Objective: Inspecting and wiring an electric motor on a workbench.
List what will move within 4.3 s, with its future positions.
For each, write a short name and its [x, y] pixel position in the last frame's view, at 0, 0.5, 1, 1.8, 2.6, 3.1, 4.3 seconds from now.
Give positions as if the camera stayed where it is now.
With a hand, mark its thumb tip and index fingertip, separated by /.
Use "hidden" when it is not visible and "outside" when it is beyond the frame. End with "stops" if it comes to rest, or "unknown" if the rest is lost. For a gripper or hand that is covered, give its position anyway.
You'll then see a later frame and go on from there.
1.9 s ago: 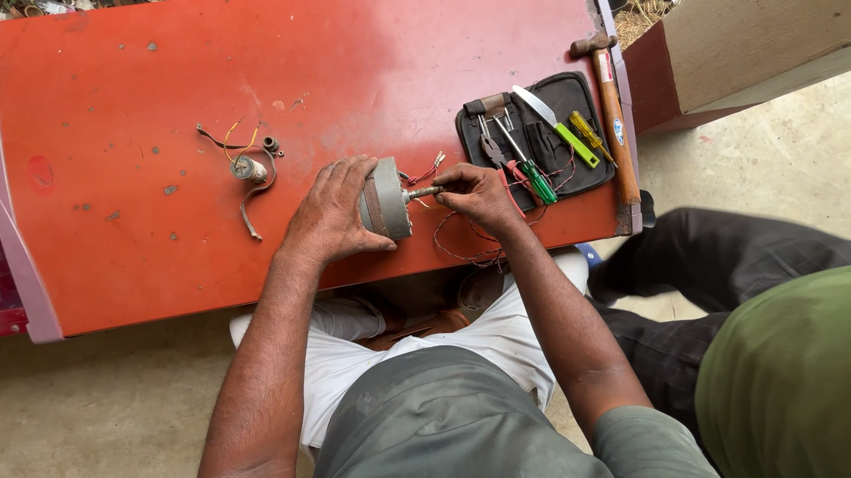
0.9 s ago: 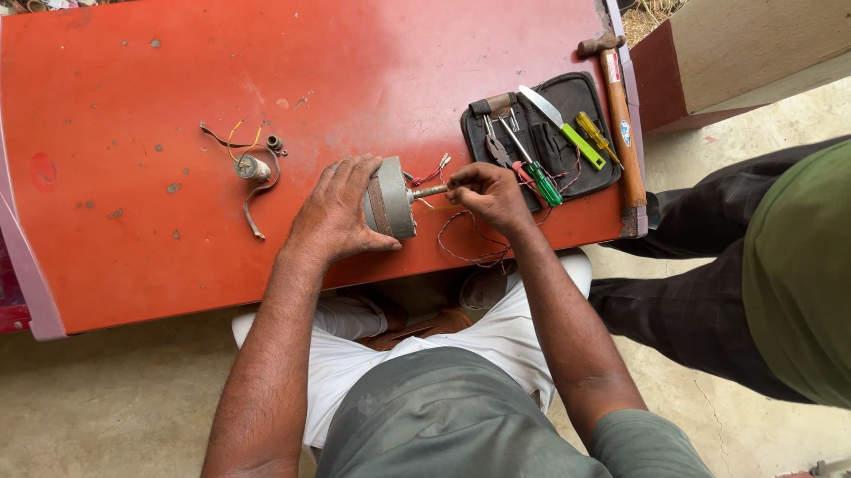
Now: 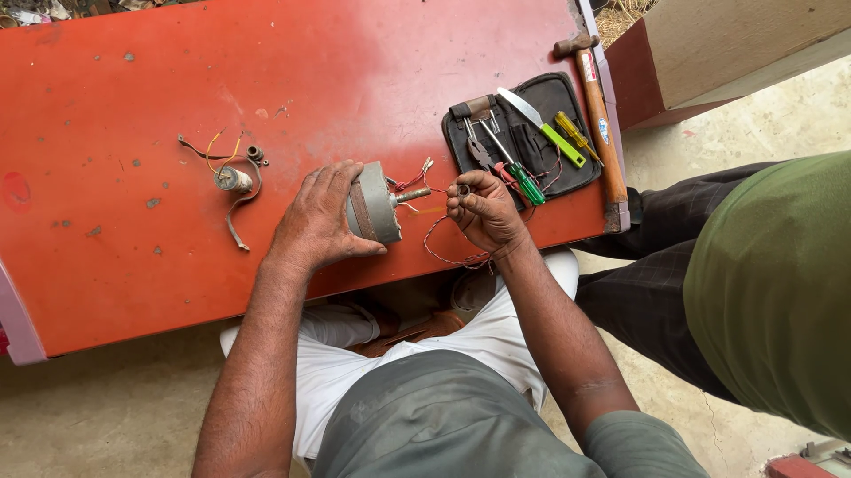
small metal bushing: [463, 190] [462, 189] [425, 174] hidden [270, 171] stops
right hand: [468, 196]/[463, 181] [468, 196]/[463, 180] [440, 178]/[433, 163] [305, 132]/[308, 126] [414, 189]/[411, 208] [414, 195]/[412, 203] [419, 179]/[431, 210]

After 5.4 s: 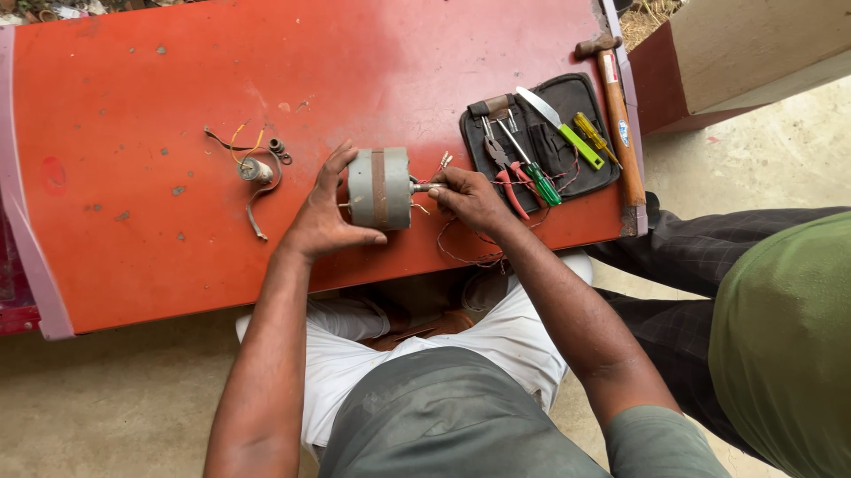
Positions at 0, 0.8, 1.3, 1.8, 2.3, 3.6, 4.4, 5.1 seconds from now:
grey electric motor: [380, 189] [386, 179] [382, 164] stops
left hand: [382, 241]/[353, 149] [389, 172]/[360, 127] [399, 160]/[352, 113] [402, 164]/[344, 118] [388, 146]/[350, 124] [392, 177]/[393, 166] [366, 155]/[372, 153] [334, 144]/[364, 160]
right hand: [432, 192]/[431, 191] [426, 150]/[430, 165] [437, 207]/[426, 189] [412, 205]/[419, 176] [398, 210]/[412, 198] [419, 180]/[416, 159] [446, 157]/[443, 153] [468, 150]/[473, 141]

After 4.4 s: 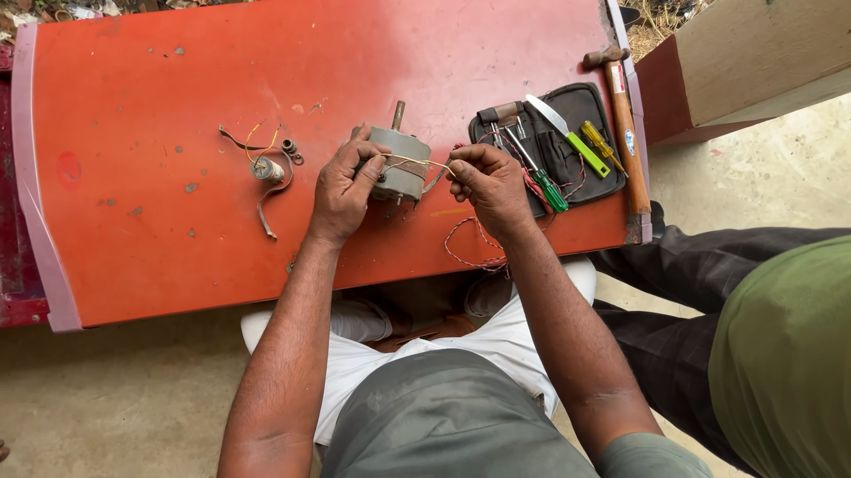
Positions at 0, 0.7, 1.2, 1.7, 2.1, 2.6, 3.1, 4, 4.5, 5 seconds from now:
red-handled pliers: [521, 174] [521, 174] [521, 174] [521, 174] [521, 174] [509, 167] [514, 168] [502, 178] [491, 190] [511, 209]
left hand: [378, 158]/[383, 157] [347, 147]/[375, 164] [383, 173]/[372, 125] [401, 205]/[375, 124] [399, 206]/[362, 141] [401, 200]/[358, 137] [402, 197]/[360, 133] [403, 203]/[361, 138] [405, 205]/[365, 143] [402, 212]/[363, 146]
right hand: [456, 162]/[453, 158] [477, 155]/[482, 147] [444, 195]/[440, 189] [425, 191]/[419, 200] [430, 181]/[425, 191] [511, 190]/[518, 186] [522, 199]/[530, 187] [498, 213]/[506, 186] [499, 209]/[507, 200] [498, 230]/[486, 203]

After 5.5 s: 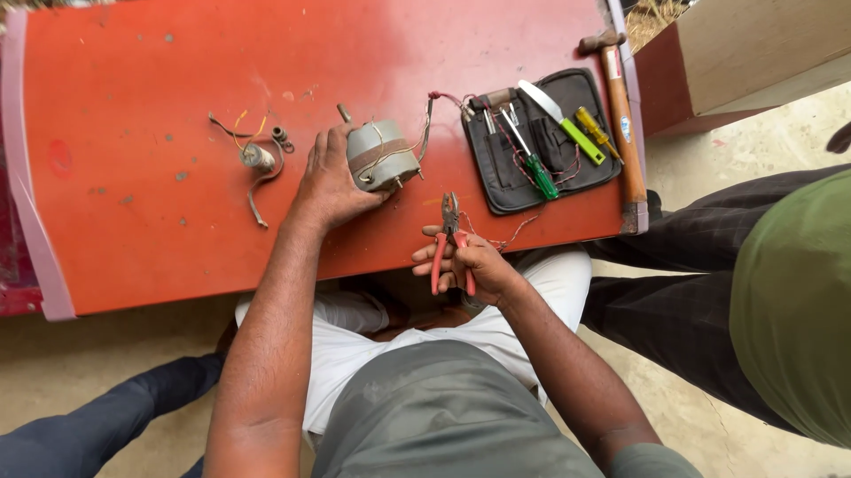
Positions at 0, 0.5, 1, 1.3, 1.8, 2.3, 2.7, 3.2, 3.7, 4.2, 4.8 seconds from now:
red-handled pliers: [451, 238] [433, 227] [434, 224] [433, 223] [432, 225] [434, 221] [433, 220] [433, 216] [431, 211] [498, 163] [504, 165]
right hand: [449, 251]/[429, 231] [441, 241]/[410, 226] [447, 246]/[407, 227] [441, 239]/[409, 227] [441, 248]/[412, 228] [436, 246]/[418, 227] [435, 247]/[417, 227] [435, 241]/[425, 224] [438, 235]/[447, 205] [494, 180]/[509, 167] [424, 174]/[416, 186]

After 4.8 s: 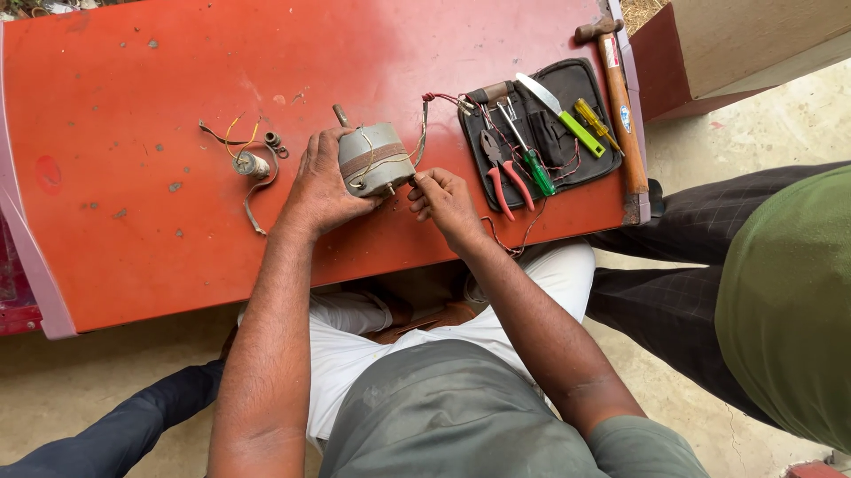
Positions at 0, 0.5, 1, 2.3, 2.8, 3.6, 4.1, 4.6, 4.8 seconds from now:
left hand: [383, 201]/[348, 128] [385, 200]/[348, 126] [385, 199]/[348, 125] [385, 198]/[349, 124] [385, 198]/[349, 124] [383, 199]/[349, 125] [388, 217]/[378, 103] [385, 206]/[388, 116] [392, 206]/[381, 114]

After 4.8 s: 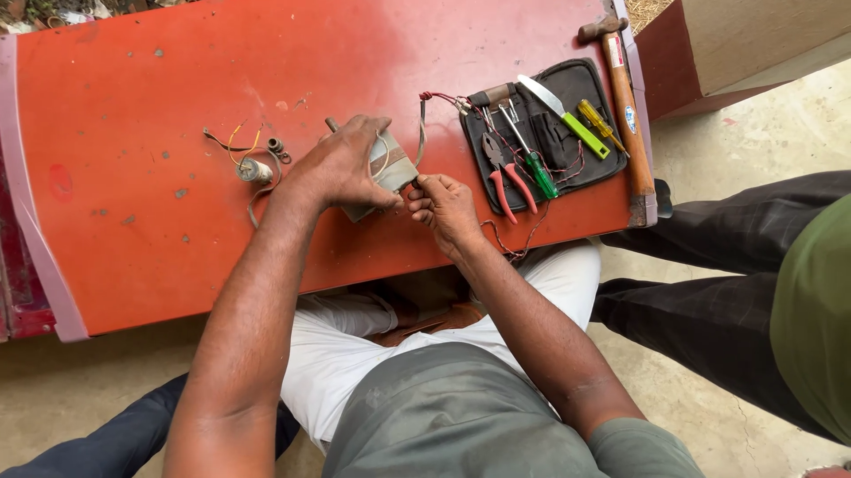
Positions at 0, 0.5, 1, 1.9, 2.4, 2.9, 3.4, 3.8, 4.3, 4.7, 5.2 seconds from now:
grey electric motor: [379, 170] [386, 165] [381, 166] [384, 163] [387, 164] [387, 164] [386, 166] [386, 166] [385, 166] [385, 164] [404, 192]
left hand: [393, 209]/[382, 118] [388, 201]/[385, 119] [387, 197]/[380, 116] [385, 200]/[384, 117] [384, 203]/[384, 119] [384, 203]/[384, 120] [384, 205]/[386, 121] [384, 204]/[385, 121] [384, 205]/[386, 122] [384, 205]/[385, 122] [403, 232]/[407, 150]
right hand: [424, 176]/[417, 184] [427, 169]/[422, 175] [430, 170]/[417, 182] [425, 172]/[425, 175] [426, 171]/[424, 174] [429, 168]/[423, 176] [431, 171]/[418, 181] [427, 175]/[422, 178] [430, 171]/[422, 178] [425, 173]/[421, 179] [445, 204]/[440, 210]

